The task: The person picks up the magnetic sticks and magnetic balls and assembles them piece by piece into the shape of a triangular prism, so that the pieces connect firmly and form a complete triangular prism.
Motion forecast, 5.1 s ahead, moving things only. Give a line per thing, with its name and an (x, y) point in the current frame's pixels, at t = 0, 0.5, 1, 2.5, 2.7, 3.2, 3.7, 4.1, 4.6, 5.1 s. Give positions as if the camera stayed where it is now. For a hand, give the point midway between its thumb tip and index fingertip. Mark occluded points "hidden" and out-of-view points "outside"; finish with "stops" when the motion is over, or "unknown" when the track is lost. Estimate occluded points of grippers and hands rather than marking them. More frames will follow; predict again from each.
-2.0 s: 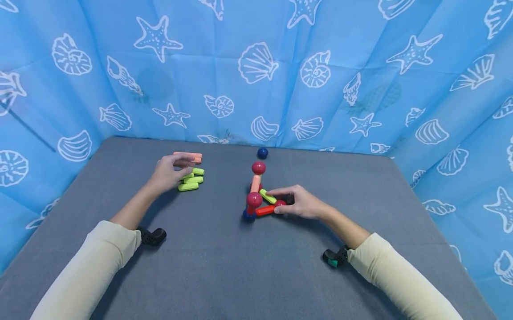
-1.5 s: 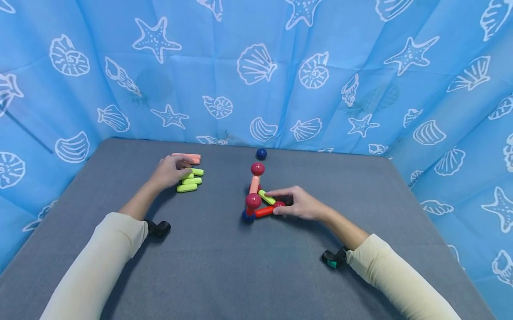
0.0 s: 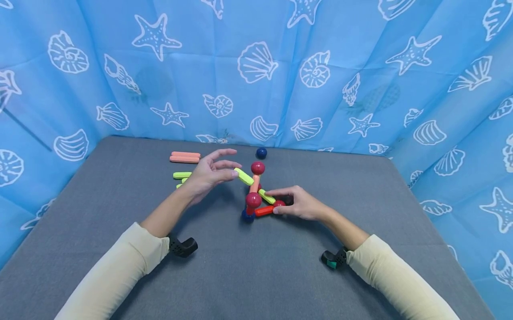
short lime green magnetic stick: (244, 177) (248, 182) (256, 182) (261, 173) stops
short lime green magnetic stick: (180, 186) (180, 186) (180, 186) (180, 186) (180, 186) (180, 186) (189, 187) (196, 187) (248, 205) (264, 207)
left hand: (241, 162) (248, 165) (255, 167) (252, 191) (252, 190) (242, 186) (190, 185) (200, 182) (253, 200) (272, 203)
right hand: (275, 203) (275, 202) (275, 202) (282, 201) (280, 188) stops

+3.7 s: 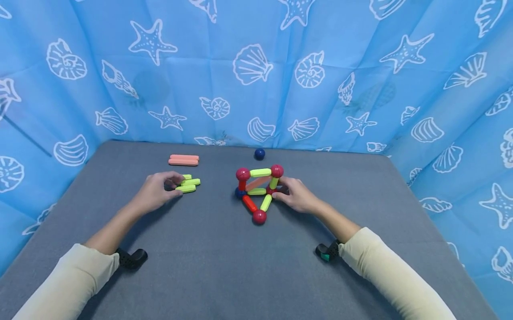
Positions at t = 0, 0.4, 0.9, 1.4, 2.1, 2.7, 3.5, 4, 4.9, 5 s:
short lime green magnetic stick: (186, 188) (193, 189) (244, 205) (260, 207) (256, 211) stops
dark blue magnetic ball: (260, 154) (260, 154) (260, 154) (260, 154) (260, 154) (260, 154) (263, 159) (272, 146) (256, 201) (256, 202)
left hand: (188, 187) (198, 184) (250, 200) (270, 203) (239, 189) (243, 194) stops
right hand: (276, 190) (276, 190) (275, 190) (275, 190) (273, 192) (272, 161) (270, 156) (279, 144) (262, 198) (260, 200)

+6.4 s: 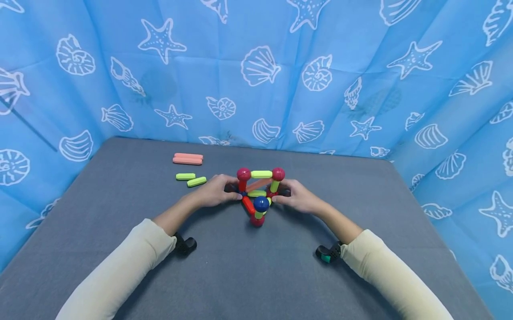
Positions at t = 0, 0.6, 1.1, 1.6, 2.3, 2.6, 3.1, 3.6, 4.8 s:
short lime green magnetic stick: (196, 181) (196, 181) (196, 181) (196, 181) (196, 198) (193, 197) (188, 196) (188, 196) (211, 194)
long salmon pink magnetic stick: (188, 161) (188, 161) (189, 161) (191, 158) (231, 190) (242, 197) (249, 198) stops
left hand: (248, 193) (202, 159) (182, 159) (187, 157) (226, 175) (236, 182) (246, 178) (245, 177) (211, 186)

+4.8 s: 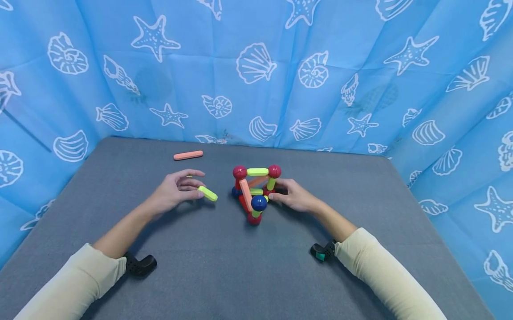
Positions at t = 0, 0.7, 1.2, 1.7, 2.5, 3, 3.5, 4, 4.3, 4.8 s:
short lime green magnetic stick: (257, 172) (257, 172) (257, 172) (258, 171) (273, 173) stops
short lime green magnetic stick: (256, 213) (256, 213) (256, 213) (254, 210) (243, 191) stops
short lime green magnetic stick: (208, 193) (246, 190) (250, 185) (248, 182) (255, 169) stops
dark blue magnetic ball: (259, 204) (259, 204) (259, 204) (255, 198) (243, 180) stops
long salmon pink magnetic stick: (246, 196) (246, 196) (246, 196) (245, 195) (255, 180) stops
left hand: (208, 185) (242, 175) (245, 173) (249, 197) (245, 188) (245, 187) (241, 186) (188, 149) (180, 152) (185, 151)
right hand: (271, 191) (272, 191) (271, 191) (272, 193) (285, 202) (277, 182) (271, 186) stops

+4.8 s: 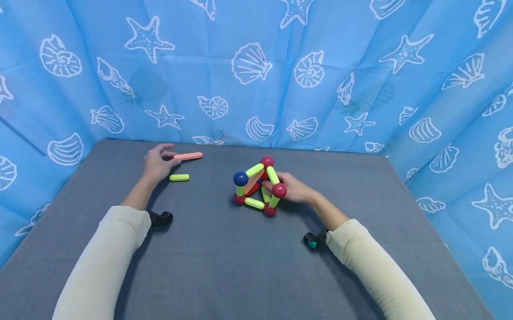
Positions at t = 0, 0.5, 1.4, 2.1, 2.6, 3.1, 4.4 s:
short lime green magnetic stick: (179, 178) (179, 178) (179, 178) (179, 178) (179, 178) (181, 175) (258, 186)
long salmon pink magnetic stick: (188, 156) (207, 177) (253, 201) (257, 195) stops
left hand: (181, 152) (203, 165) (244, 188) (247, 187) (197, 174) (180, 172) (255, 181)

